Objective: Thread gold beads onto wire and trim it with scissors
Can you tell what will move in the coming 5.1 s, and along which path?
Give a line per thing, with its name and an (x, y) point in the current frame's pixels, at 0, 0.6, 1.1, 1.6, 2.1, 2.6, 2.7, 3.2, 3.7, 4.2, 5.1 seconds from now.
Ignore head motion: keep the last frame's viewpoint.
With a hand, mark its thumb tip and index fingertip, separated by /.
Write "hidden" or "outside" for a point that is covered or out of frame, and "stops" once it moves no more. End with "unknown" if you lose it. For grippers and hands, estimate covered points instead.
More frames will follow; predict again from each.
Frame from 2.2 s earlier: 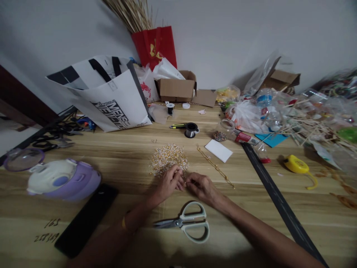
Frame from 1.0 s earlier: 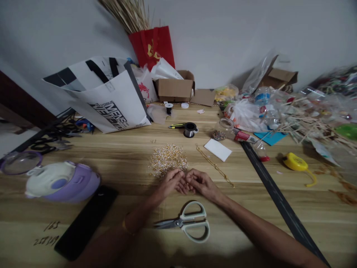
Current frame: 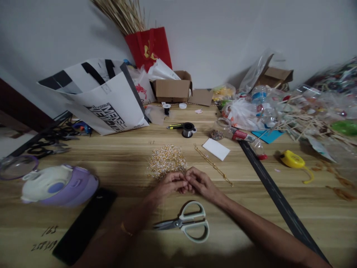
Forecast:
left hand: (189, 184)/(189, 185) (188, 185)/(187, 186) (185, 178)/(181, 181) (187, 181)/(181, 183) (186, 186)/(182, 189) (187, 180)/(182, 184) (186, 179)/(182, 183) (189, 184)/(186, 187) (189, 178)/(183, 182) stops
right hand: (187, 178)/(187, 181) (188, 178)/(188, 181) (186, 182)/(188, 184) (189, 178)/(190, 182) (187, 183)/(187, 184) (193, 175)/(191, 165) (194, 174)/(192, 165) (187, 178)/(188, 180) stops

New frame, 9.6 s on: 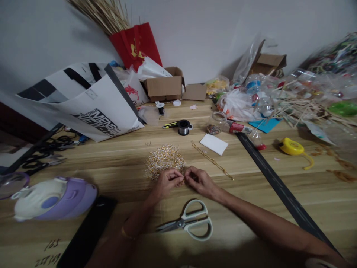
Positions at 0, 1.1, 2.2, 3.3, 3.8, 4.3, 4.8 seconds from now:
left hand: (186, 179)/(182, 180) (184, 175)/(181, 178) (180, 170)/(176, 174) (184, 178)/(182, 178) (185, 177)/(183, 178) (185, 175)/(185, 178) (185, 174)/(182, 178)

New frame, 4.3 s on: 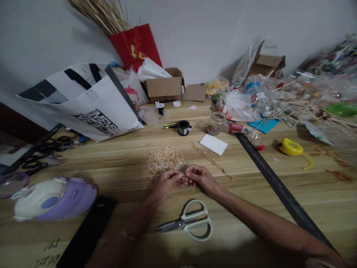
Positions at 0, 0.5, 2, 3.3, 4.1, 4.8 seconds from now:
thin wire strung with gold beads: (184, 179) (183, 179) (185, 179) (182, 187) (176, 193) (173, 195)
left hand: (185, 175)/(185, 178) (184, 174)/(181, 178) (188, 187)/(183, 180) (178, 195)/(179, 199) (167, 198)/(171, 198) (160, 202)/(159, 206)
right hand: (185, 174)/(187, 176) (186, 176)/(188, 179) (188, 171)/(189, 174) (185, 182)/(185, 185) (184, 186)/(182, 189) (183, 187)/(182, 190)

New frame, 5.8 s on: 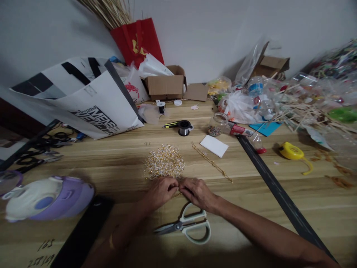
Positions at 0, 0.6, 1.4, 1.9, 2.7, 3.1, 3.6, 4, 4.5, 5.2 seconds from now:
thin wire strung with gold beads: (176, 194) (176, 193) (174, 194) (166, 198) stops
left hand: (176, 188)/(178, 191) (176, 189)/(177, 193) (174, 189)/(176, 192) (164, 175)/(165, 177) (165, 172)/(165, 176) (164, 171)/(166, 173) (165, 173)/(165, 178) (166, 172)/(164, 178) (165, 166)/(164, 169) (164, 168)/(166, 170)

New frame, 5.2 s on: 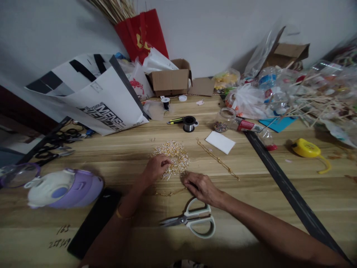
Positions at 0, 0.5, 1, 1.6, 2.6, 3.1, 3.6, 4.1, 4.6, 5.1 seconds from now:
small gold bead: hidden hidden hidden hidden hidden (177, 165) (181, 173) (184, 175) (183, 177) hidden
left hand: (168, 164)/(171, 166) (170, 166)/(170, 170) (172, 163)/(168, 165) (176, 166)/(175, 165) (177, 166)/(177, 170) (177, 166)/(176, 166) (183, 175)/(180, 172) (189, 181)/(184, 177) (187, 180)/(182, 177) (177, 181)/(182, 179)

